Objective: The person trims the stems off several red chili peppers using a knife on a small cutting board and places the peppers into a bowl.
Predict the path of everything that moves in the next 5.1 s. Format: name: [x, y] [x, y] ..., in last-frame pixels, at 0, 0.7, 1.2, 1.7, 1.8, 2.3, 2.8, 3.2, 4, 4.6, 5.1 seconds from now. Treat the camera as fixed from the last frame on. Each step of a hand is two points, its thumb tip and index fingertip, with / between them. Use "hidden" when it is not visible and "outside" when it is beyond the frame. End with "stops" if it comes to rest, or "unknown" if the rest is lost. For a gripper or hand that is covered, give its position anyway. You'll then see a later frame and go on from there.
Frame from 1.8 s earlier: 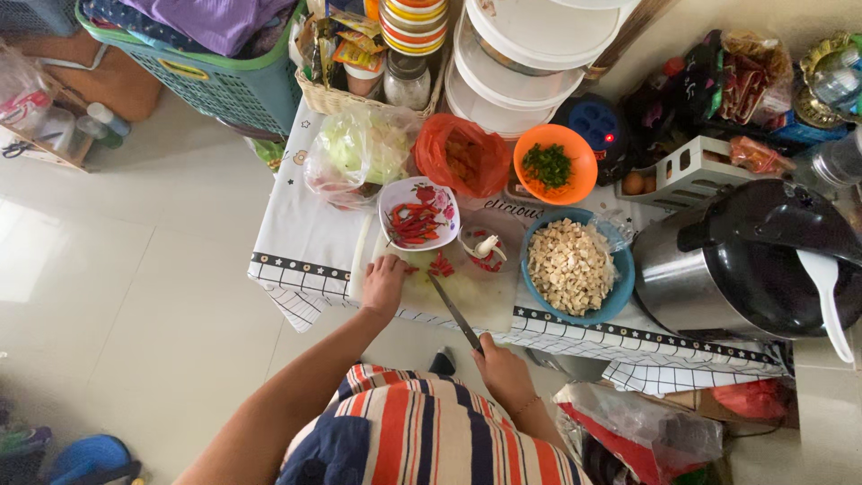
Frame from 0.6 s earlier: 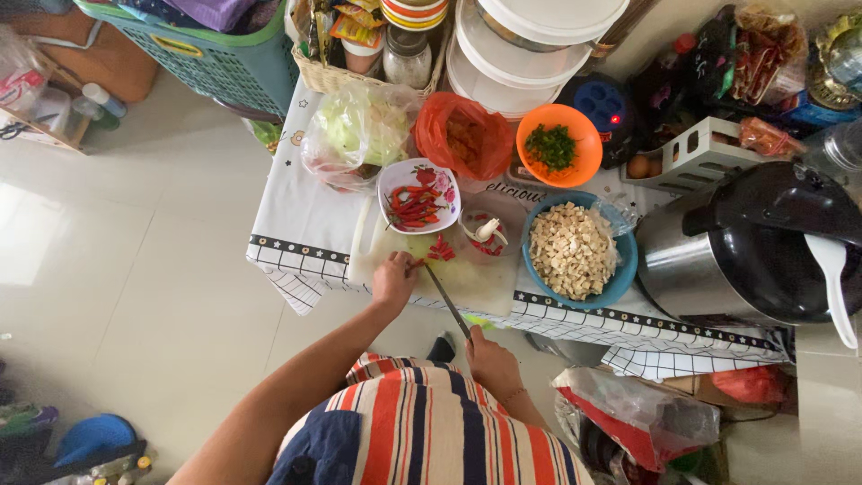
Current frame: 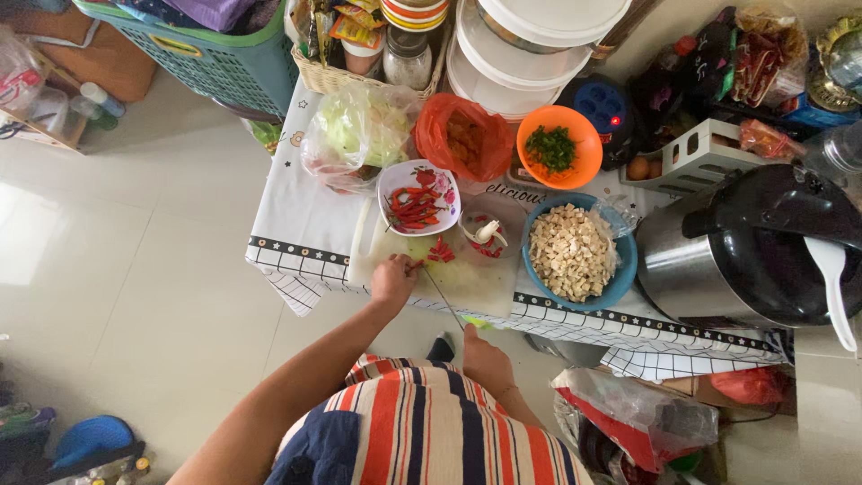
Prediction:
left hand: [412, 271]/[409, 265] [406, 264]/[405, 258] [412, 264]/[416, 253] [410, 262]/[411, 251] [410, 263]/[412, 252] [409, 262]/[412, 251] [406, 263]/[407, 235] [406, 268]/[406, 241] [411, 269]/[409, 258] [413, 273]/[412, 268] [413, 273]/[413, 268]
right hand: [451, 360]/[472, 339] [462, 340]/[471, 332] [463, 336]/[473, 331] [459, 335]/[469, 332] [460, 334]/[468, 330] [452, 344]/[463, 326] [463, 337]/[472, 326] [464, 339]/[474, 332] [463, 335]/[473, 330] [464, 339]/[472, 332] [464, 343]/[472, 337]

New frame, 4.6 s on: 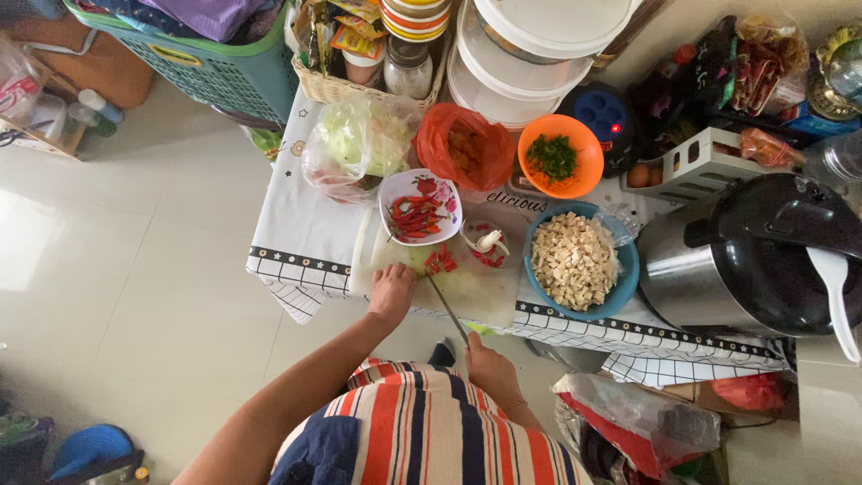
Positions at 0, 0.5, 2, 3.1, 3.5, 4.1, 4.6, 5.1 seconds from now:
kitchen knife with black handle: [451, 314] [450, 313] [459, 309] [520, 186] [498, 238] [481, 275] [445, 313] [454, 291]
pair of red chili peppers: hidden hidden hidden hidden hidden [417, 200] [405, 264] [413, 270]
left hand: [413, 283]/[412, 278] [413, 283]/[413, 278] [406, 287]/[407, 271] [440, 193]/[442, 180] [415, 220]/[414, 212] [408, 202]/[411, 184] [400, 273]/[402, 266] [404, 285]/[408, 264]
right hand: [464, 350]/[472, 343] [464, 354]/[472, 348] [471, 342]/[481, 332] [531, 227]/[544, 220] [512, 277]/[527, 272] [491, 322]/[503, 313] [462, 342]/[471, 336] [466, 321]/[477, 317]

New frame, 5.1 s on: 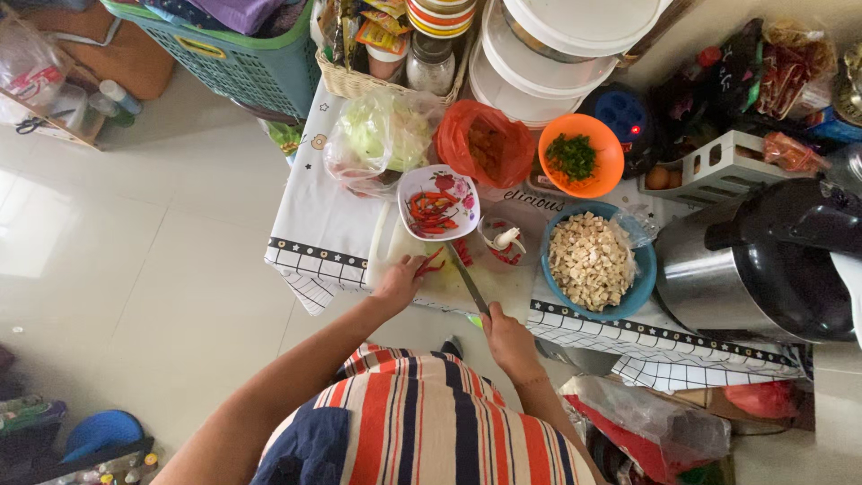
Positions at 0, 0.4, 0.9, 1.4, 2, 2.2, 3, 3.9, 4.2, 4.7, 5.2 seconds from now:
kitchen knife with black handle: [470, 286] [465, 297] [463, 308] [464, 304] [467, 299] [465, 307] [447, 291] [448, 293] [446, 281] [452, 299] [440, 293]
left hand: [420, 279]/[424, 258] [416, 279]/[420, 270] [418, 274]/[417, 268] [417, 274]/[430, 261] [417, 270]/[421, 254] [421, 275]/[419, 267] [411, 279]/[410, 271] [424, 274]/[425, 267] [423, 275]/[423, 270] [418, 280]/[415, 264] [413, 277]/[414, 272]
right hand: [482, 316]/[493, 312] [476, 332]/[486, 329] [478, 340]/[488, 335] [478, 339]/[488, 335] [480, 340]/[490, 337] [478, 341]/[488, 338] [459, 326]/[468, 321] [462, 327]/[469, 323] [459, 312]/[467, 305] [466, 335]/[476, 330] [458, 325]/[460, 319]

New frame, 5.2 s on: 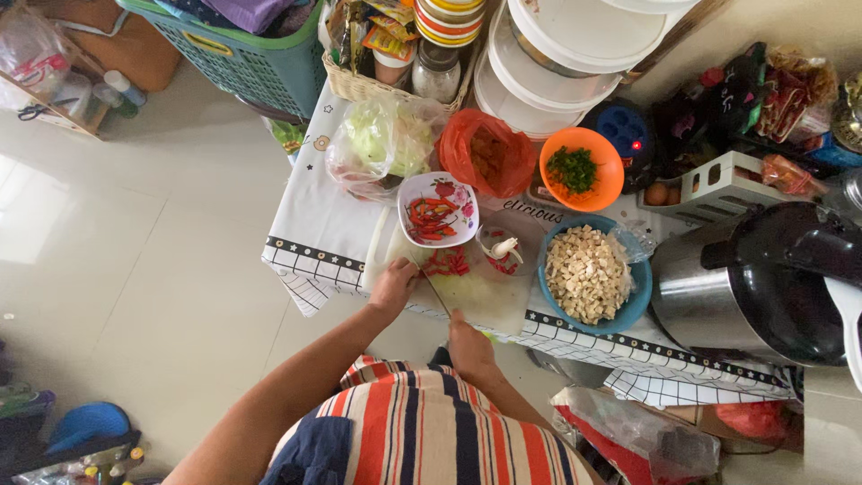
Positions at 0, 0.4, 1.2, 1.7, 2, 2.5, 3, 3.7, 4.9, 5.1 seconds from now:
kitchen knife with black handle: [439, 299] [451, 294] [447, 312] [456, 309] [478, 294] [522, 222] [462, 316] [464, 299] [451, 294] [447, 299]
pair of red chili peppers: [418, 273] [413, 264] [422, 273] [411, 282] [402, 289] hidden hidden [427, 278] stops
left hand: [414, 281]/[414, 276] [410, 269]/[411, 267] [420, 277]/[420, 274] [432, 271]/[431, 266] [470, 253]/[470, 246] [475, 218]/[489, 188] [406, 272]/[398, 262] [425, 281]/[428, 277] stops
right hand: [455, 332]/[458, 326] [459, 329]/[470, 325] [458, 349]/[468, 342] [465, 339]/[476, 335] [480, 321]/[488, 315] [515, 262]/[529, 266] [479, 347]/[491, 340] [473, 331]/[484, 327] [461, 327]/[471, 321] [461, 335]/[470, 329]

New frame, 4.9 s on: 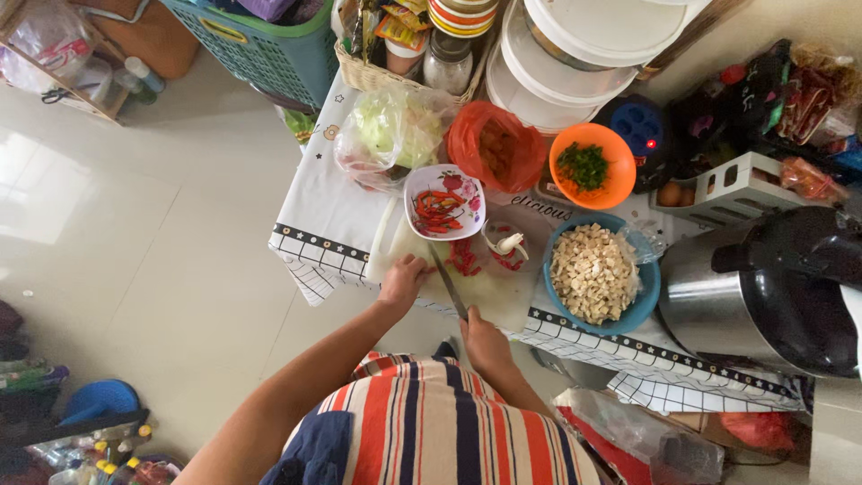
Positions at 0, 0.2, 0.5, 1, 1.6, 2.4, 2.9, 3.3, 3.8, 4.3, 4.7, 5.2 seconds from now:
kitchen knife with black handle: [451, 288] [447, 294] [444, 292] [469, 299] [535, 162] [520, 247] [483, 301] [477, 306] [463, 311] [463, 306] [449, 293] [446, 288]
long red chili pepper: hidden hidden hidden hidden hidden hidden [388, 271] [421, 280] [430, 269] [430, 276] stops
left hand: [423, 276]/[425, 270] [425, 275]/[428, 269] [425, 275]/[427, 271] [440, 293]/[442, 282] [439, 169]/[443, 156] [437, 202]/[438, 191] [380, 267]/[385, 263] [418, 280]/[420, 267] [412, 288]/[419, 276] [405, 287]/[420, 279] [407, 285]/[421, 276] [413, 282]/[421, 274]
right hand: [459, 323]/[471, 316] [459, 331]/[469, 325] [455, 325]/[461, 319] [481, 336]/[489, 333] [536, 206]/[552, 199] [528, 290]/[540, 285] [495, 340]/[506, 336] [487, 348]/[499, 342] [476, 349]/[486, 342] [473, 348]/[478, 336] [464, 331]/[472, 326] [459, 326]/[467, 318]

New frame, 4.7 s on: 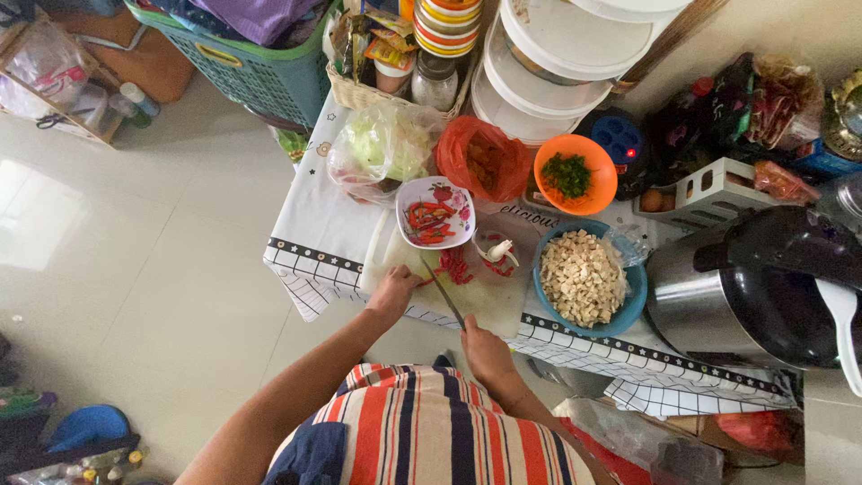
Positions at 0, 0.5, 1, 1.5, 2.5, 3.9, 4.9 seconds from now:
kitchen knife with black handle: [447, 298] [445, 293] [441, 290] [438, 301] [510, 177] [495, 242] [554, 200]
small red chili pepper: hidden hidden hidden hidden hidden [436, 223] [480, 257]
left hand: [406, 291]/[421, 282] [412, 288]/[420, 280] [411, 287]/[416, 279] [417, 280]/[414, 273] [473, 172]/[486, 153] [431, 228]/[434, 212] [469, 265]/[480, 260]
right hand: [463, 335]/[470, 330] [458, 330]/[465, 322] [453, 326]/[462, 320] [451, 330]/[457, 325] [512, 216]/[526, 212] [493, 287]/[504, 288] [496, 246]/[516, 229]

